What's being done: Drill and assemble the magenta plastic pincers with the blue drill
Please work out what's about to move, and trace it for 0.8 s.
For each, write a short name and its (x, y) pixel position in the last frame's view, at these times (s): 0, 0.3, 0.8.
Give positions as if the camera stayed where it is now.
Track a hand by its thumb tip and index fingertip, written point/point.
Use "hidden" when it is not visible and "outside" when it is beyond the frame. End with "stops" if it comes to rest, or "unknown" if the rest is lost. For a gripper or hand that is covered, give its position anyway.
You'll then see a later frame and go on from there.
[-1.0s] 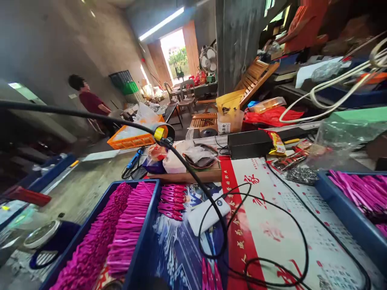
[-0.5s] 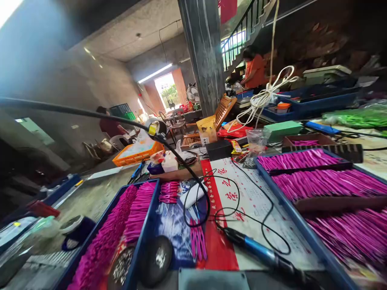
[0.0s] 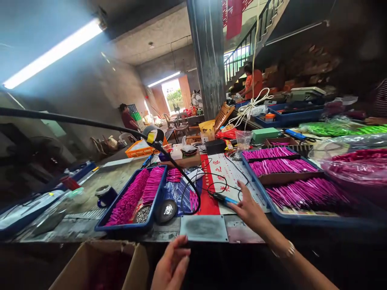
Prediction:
right hand: (229, 203)/(234, 186) (204, 169)/(207, 174) (178, 165)/(179, 169)

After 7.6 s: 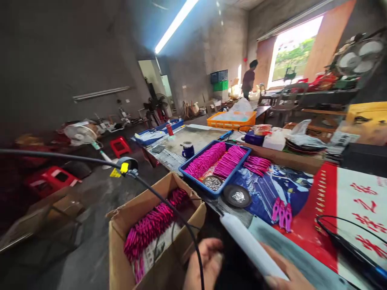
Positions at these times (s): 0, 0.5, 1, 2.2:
white power bank: (252, 246) (238, 233) (223, 220) (162, 145)
left hand: (223, 251)/(224, 245) (108, 232)/(120, 201) (222, 95)/(232, 118) (166, 149)/(167, 148)

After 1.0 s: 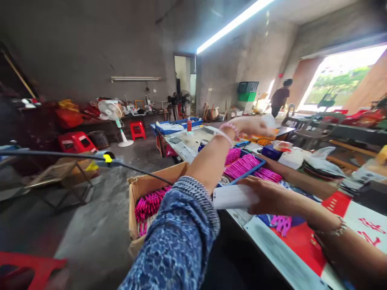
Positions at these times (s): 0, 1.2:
white power bank: (235, 197) (188, 134)
left hand: (263, 101)/(265, 120) (191, 138)/(191, 137)
right hand: (254, 205)/(236, 185) (225, 164)/(225, 168)

